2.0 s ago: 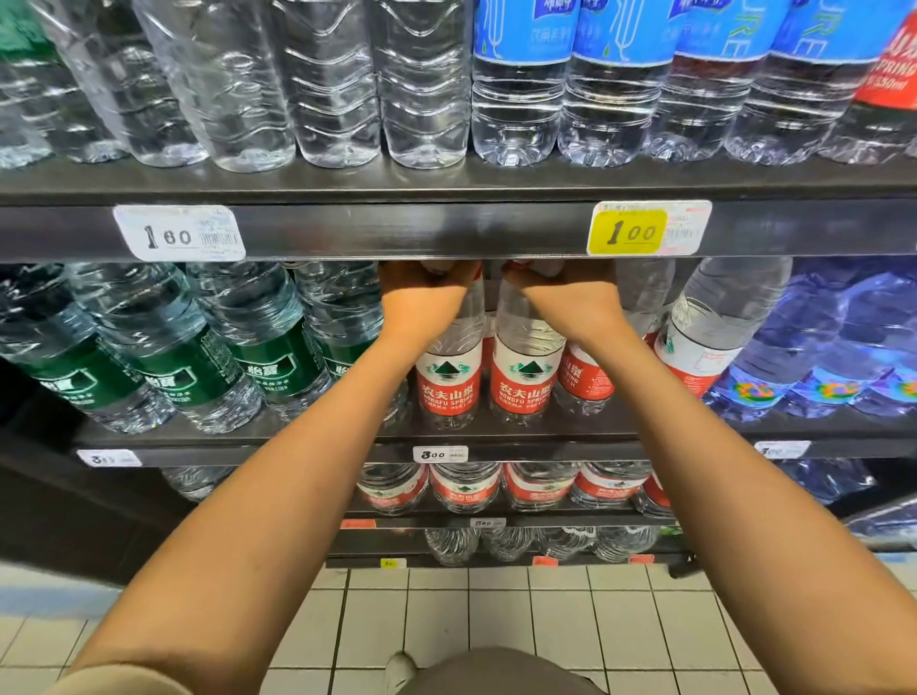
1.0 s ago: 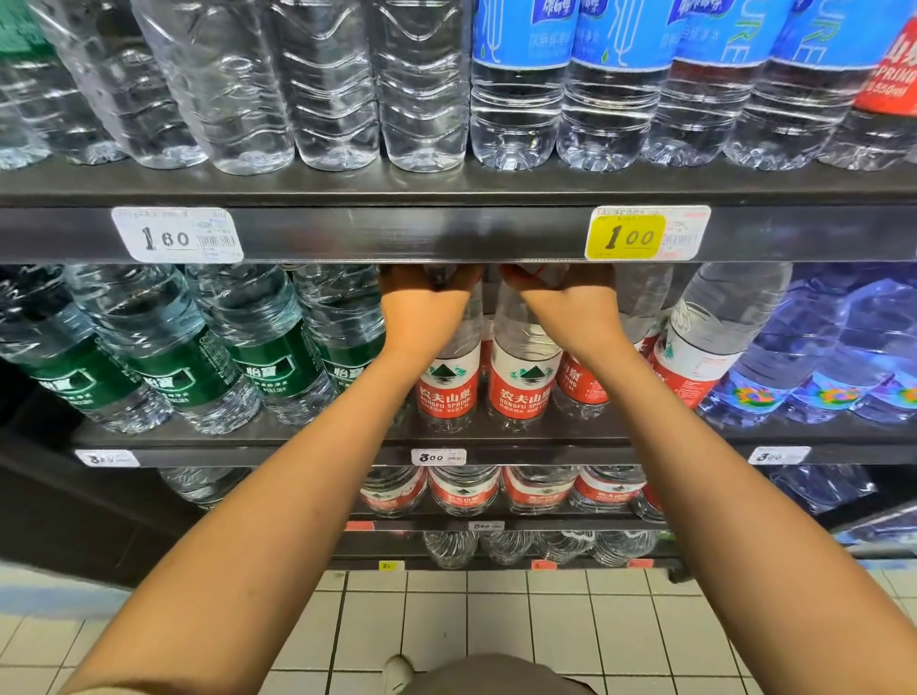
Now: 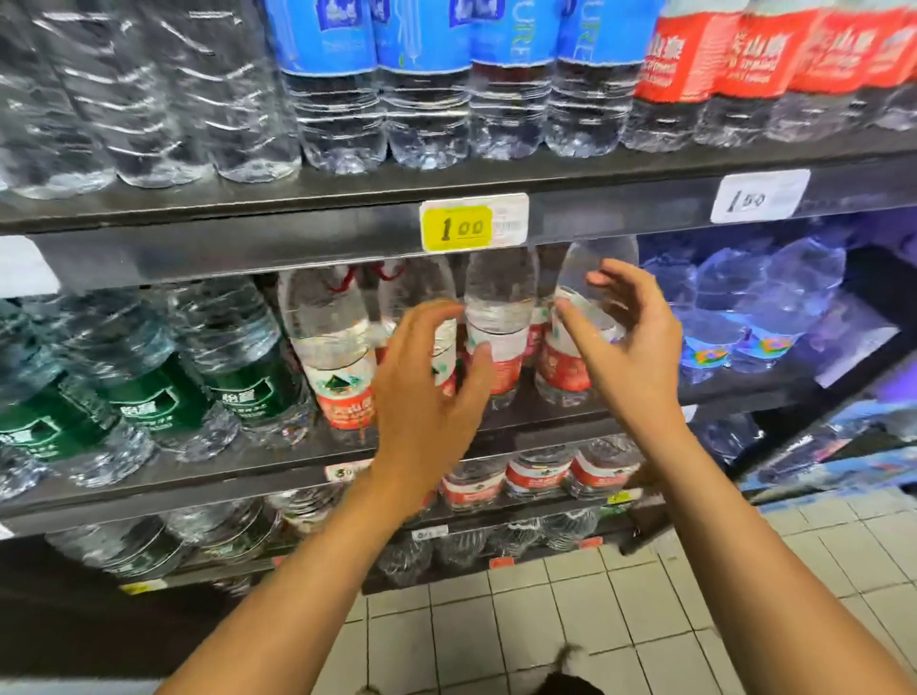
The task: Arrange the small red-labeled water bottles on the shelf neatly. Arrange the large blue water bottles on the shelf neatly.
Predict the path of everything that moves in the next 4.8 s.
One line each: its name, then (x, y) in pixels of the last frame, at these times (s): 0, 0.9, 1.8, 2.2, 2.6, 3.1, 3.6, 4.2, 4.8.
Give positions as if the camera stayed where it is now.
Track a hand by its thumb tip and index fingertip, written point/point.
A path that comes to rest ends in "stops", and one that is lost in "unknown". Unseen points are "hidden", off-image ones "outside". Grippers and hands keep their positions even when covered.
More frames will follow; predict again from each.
large red-labeled water bottle: (499, 327) (515, 337) (515, 339) (519, 341) (513, 341) (509, 343) (506, 343) (479, 334) (479, 334)
large red-labeled water bottle: (580, 330) (593, 328) (588, 328) (588, 332) (583, 334) (584, 334) (583, 334) (593, 314) (593, 314)
large blue water bottle: (669, 287) (669, 287) (669, 287) (669, 287) (669, 287) (669, 287) (669, 287) (669, 287) (698, 316)
left hand: (478, 342)/(460, 314) (525, 267)/(509, 271) (548, 256)/(501, 260) (559, 250)/(514, 261) (543, 257)/(513, 260) (543, 254)/(509, 246) (550, 253)/(500, 246) (618, 291)/(599, 265) (722, 271)/(705, 299)
right hand: (564, 303)/(602, 270) (575, 249)/(598, 230) (573, 249)/(583, 235) (580, 254)/(577, 241) (568, 267)/(576, 261) (570, 270)/(578, 266) (571, 270)/(576, 262) (727, 272)/(746, 254) (725, 263)/(752, 287)

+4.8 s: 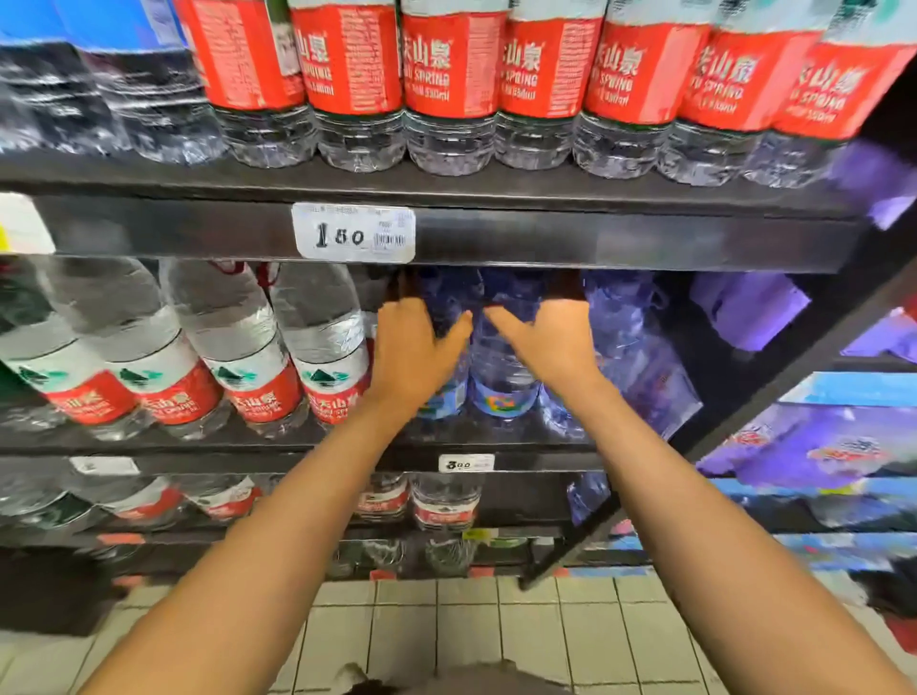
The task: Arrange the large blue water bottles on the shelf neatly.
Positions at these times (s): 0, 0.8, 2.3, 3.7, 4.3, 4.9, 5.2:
large blue water bottle: (447, 358) (430, 366) (430, 361) (426, 363) (426, 362) (425, 363) (435, 339)
left hand: (468, 312)/(433, 341) (454, 301)/(431, 301) (456, 324)/(435, 304) (458, 330)/(423, 293) (457, 326)/(427, 328) (453, 332)/(426, 342) (461, 341)/(423, 313)
right hand: (489, 304)/(529, 334) (477, 295)/(502, 320) (491, 306)/(521, 335) (489, 336)/(523, 323) (486, 329)/(517, 318) (481, 328)/(519, 335) (562, 321)/(593, 318)

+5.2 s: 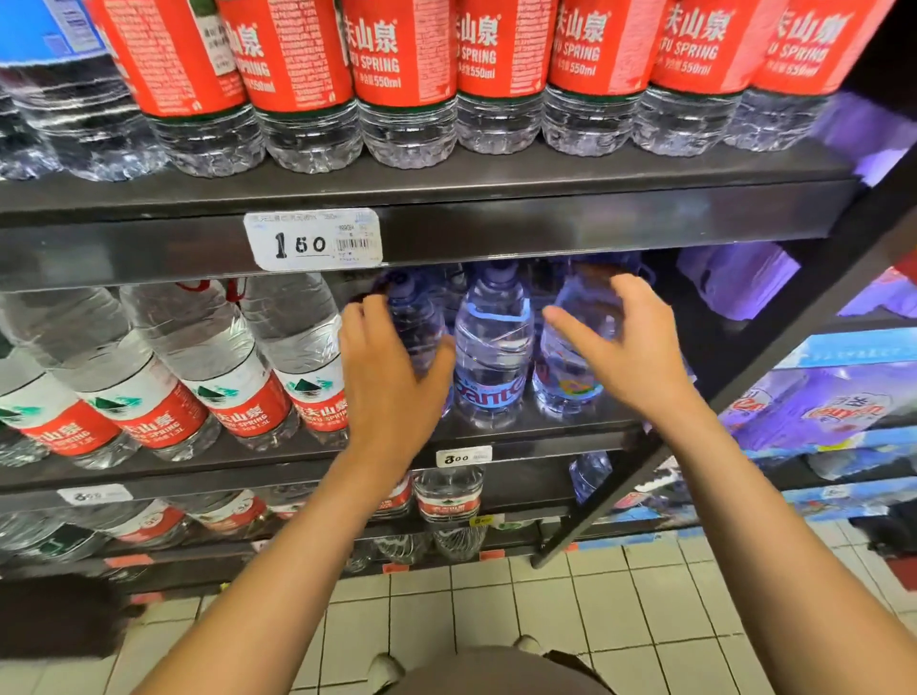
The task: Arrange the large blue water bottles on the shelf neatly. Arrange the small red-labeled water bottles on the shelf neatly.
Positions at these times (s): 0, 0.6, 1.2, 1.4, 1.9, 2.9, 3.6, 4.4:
large blue water bottle: (494, 344) (517, 354) (507, 350) (506, 348) (509, 350) (514, 356) (551, 354) (551, 354)
large blue water bottle: (576, 337) (626, 345) (608, 339) (600, 338) (599, 340) (598, 349) (611, 355) (611, 355)
small red-labeled water bottle: (702, 49) (702, 49) (702, 49) (702, 49) (702, 49) (702, 49) (702, 49) outside
small red-labeled water bottle: (805, 49) (805, 49) (805, 49) (805, 49) (805, 49) (805, 49) (805, 49) outside
left hand: (448, 339)/(406, 313) (553, 298)/(501, 332) (536, 305)/(499, 333) (542, 301)/(503, 304) (550, 320)/(510, 314) (553, 330)/(509, 304) (861, 54)/(826, 7) outside
right hand: (551, 309)/(582, 303) (561, 300)/(631, 326) (568, 309)/(635, 324) (578, 326)/(615, 316) (572, 318)/(608, 322) (587, 330)/(613, 330) (915, 58)/outside outside

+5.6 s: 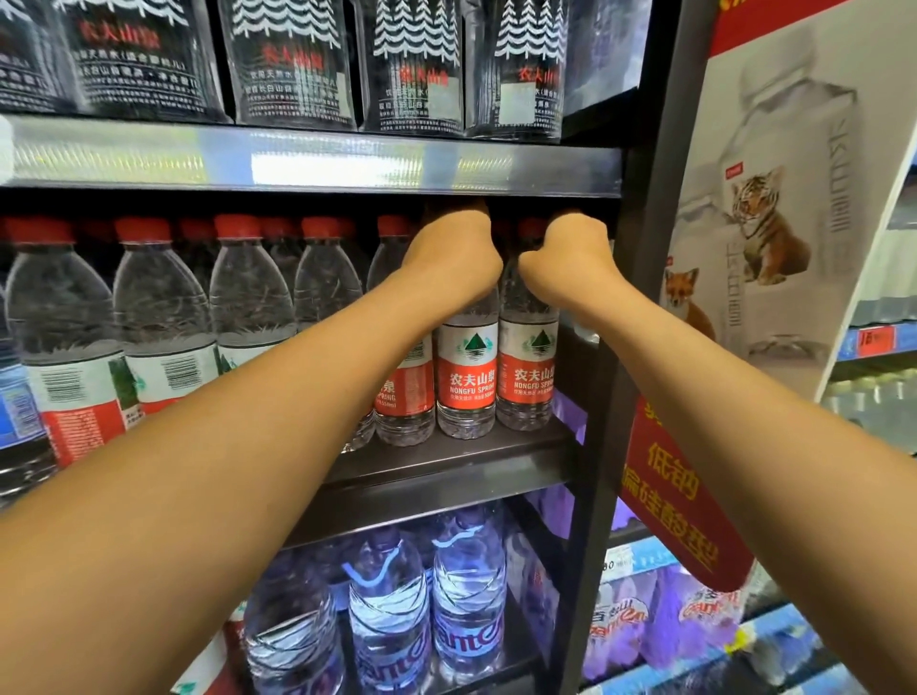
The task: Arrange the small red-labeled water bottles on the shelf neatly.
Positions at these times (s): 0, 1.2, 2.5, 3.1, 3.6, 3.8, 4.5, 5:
small red-labeled water bottle: (165, 344) (165, 344) (165, 344) (165, 344) (165, 344) (251, 366) (246, 363) (230, 360)
small red-labeled water bottle: (251, 308) (251, 308) (251, 308) (251, 308) (251, 308) (180, 373) (221, 361) (234, 355)
small red-labeled water bottle: (327, 287) (335, 350) (341, 346) (340, 348) (335, 369) stops
small red-labeled water bottle: (404, 358) (386, 341) (395, 339) (400, 342) (345, 373) stops
small red-labeled water bottle: (527, 341) (503, 335) stops
left hand: (474, 247)/(475, 251) (338, 250)/(331, 261) (343, 241)/(309, 266) (330, 237)/(288, 250) (165, 238)/(107, 254) (155, 250)/(102, 264) (179, 249)/(162, 235) (186, 241)/(159, 239)
right hand: (531, 256)/(539, 262) (397, 257)/(410, 271) (399, 238)/(426, 258) (398, 252)/(429, 264) (221, 251)/(279, 267) (211, 252)/(244, 266) (253, 250)/(275, 272) (246, 246)/(277, 267)

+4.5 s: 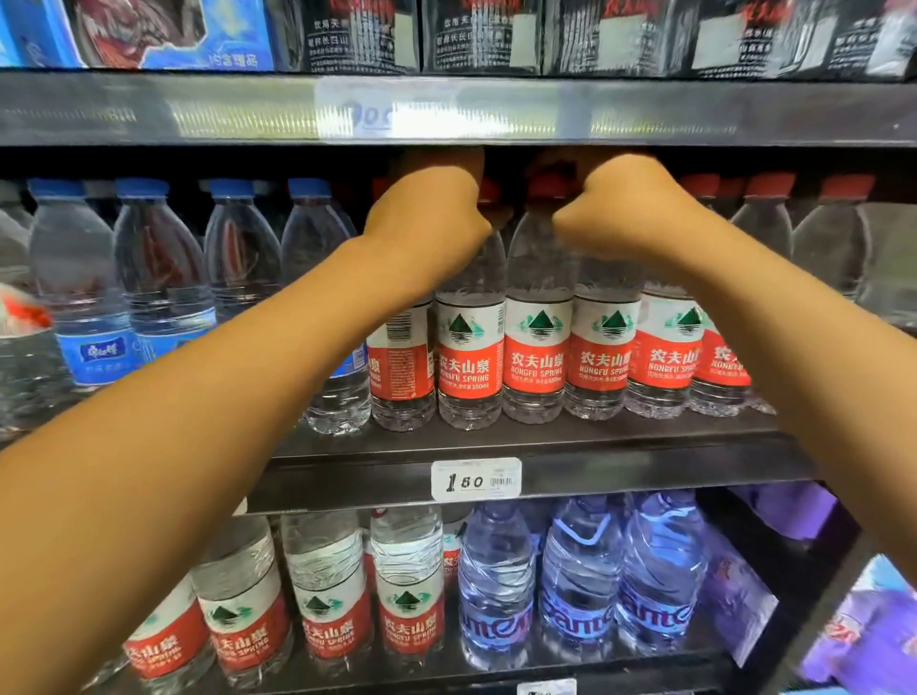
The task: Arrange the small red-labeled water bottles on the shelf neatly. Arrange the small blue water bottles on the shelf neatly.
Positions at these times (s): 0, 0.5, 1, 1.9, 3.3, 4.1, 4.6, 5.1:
small red-labeled water bottle: (401, 337) (401, 337) (401, 337) (402, 321) (408, 321) (376, 348) stops
small red-labeled water bottle: (470, 322) (468, 318) (473, 317) (446, 351) stops
small red-labeled water bottle: (539, 315) (537, 311) (542, 311) (496, 353) stops
small blue-labeled water bottle: hidden hidden hidden (188, 343) (188, 343) (188, 343) (194, 321) (175, 321)
small blue-labeled water bottle: hidden hidden hidden (240, 320) (240, 320) (240, 320) (237, 317) (260, 314)
small blue-labeled water bottle: (327, 301) (327, 301) (327, 301) (319, 315) (324, 319) (320, 333) stops
left hand: (495, 208)/(468, 196) (503, 201)/(462, 200) (486, 200)/(447, 204) (316, 207)/(333, 182) (357, 200)/(329, 156) (181, 194)/(176, 198) (164, 205)/(173, 195) (150, 202)/(155, 188)
right hand: (560, 210)/(580, 232) (554, 206)/(580, 228) (548, 206)/(598, 221) (353, 203)/(390, 178) (379, 204)/(397, 197) (274, 201)/(337, 210) (143, 210)/(194, 159) (222, 202)/(262, 199)

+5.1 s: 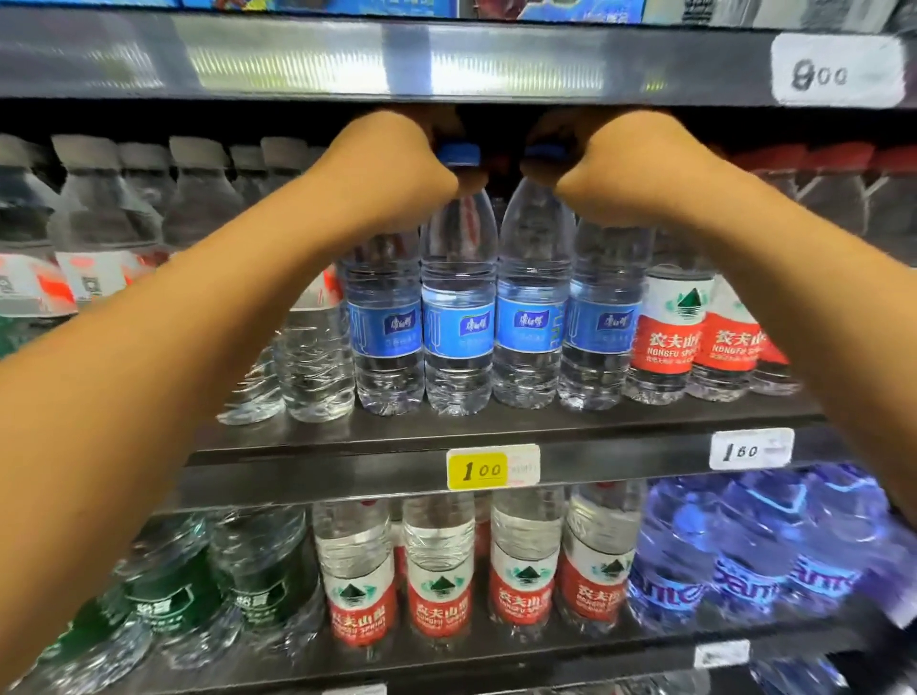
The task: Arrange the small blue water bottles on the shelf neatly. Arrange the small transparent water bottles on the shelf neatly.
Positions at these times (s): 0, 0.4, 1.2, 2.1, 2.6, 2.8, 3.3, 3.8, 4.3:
small blue-labeled water bottle: (385, 304) (385, 304) (385, 304) (385, 304) (374, 296) (369, 293) (368, 294) (375, 298) (376, 296)
small clear white-capped water bottle: (312, 315) (312, 315) (312, 315) (312, 315) (303, 307) (299, 305) (291, 298) (294, 297) (304, 297)
left hand: (490, 168)/(459, 156) (499, 165)/(468, 145) (495, 156)/(465, 150) (355, 161)/(315, 187) unknown
right hand: (538, 169)/(549, 168) (518, 163)/(526, 157) (521, 161)/(524, 149) (479, 162)/(527, 187) unknown

